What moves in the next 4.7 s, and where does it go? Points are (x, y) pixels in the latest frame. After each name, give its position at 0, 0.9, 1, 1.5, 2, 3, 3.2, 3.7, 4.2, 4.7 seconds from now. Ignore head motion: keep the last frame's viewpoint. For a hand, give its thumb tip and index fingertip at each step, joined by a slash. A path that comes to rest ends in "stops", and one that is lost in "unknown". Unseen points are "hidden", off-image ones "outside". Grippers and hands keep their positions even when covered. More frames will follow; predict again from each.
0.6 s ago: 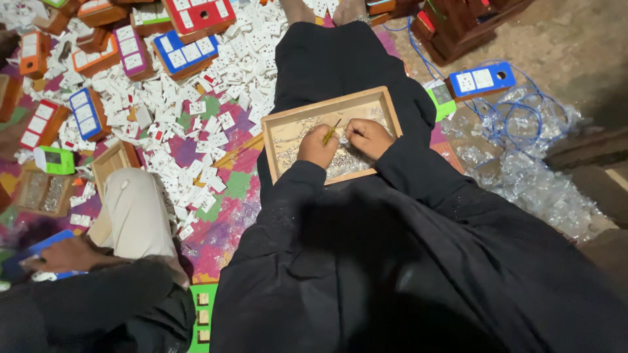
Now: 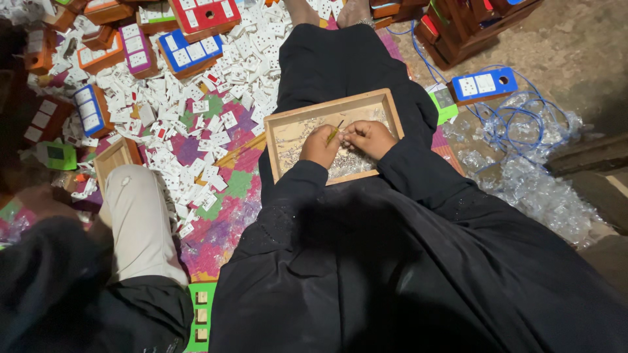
small yellow screwdriver: (334, 133) (346, 131) (346, 131) (345, 136) (344, 132) (341, 118) (350, 129) (345, 125) (347, 125) (345, 130)
small metal terminal piece: (344, 136) (356, 124) (357, 123) (353, 129) (351, 129) hidden hidden hidden hidden hidden
left hand: (342, 133)/(337, 134) (342, 140)/(344, 129) (342, 140)/(344, 129) (340, 143)/(341, 135) (342, 136)/(337, 135) (339, 125)/(336, 124) (358, 133)/(352, 129) (352, 130)/(348, 128) (341, 132)/(339, 127) (338, 135)/(338, 131)
right hand: (341, 135)/(340, 138) (356, 113)/(353, 119) (358, 112)/(354, 118) (350, 129)/(346, 124) (346, 125)/(345, 129) (352, 148)/(347, 149) (352, 140)/(352, 140) (348, 128)/(349, 132) (352, 136)/(351, 140) (353, 135)/(353, 134)

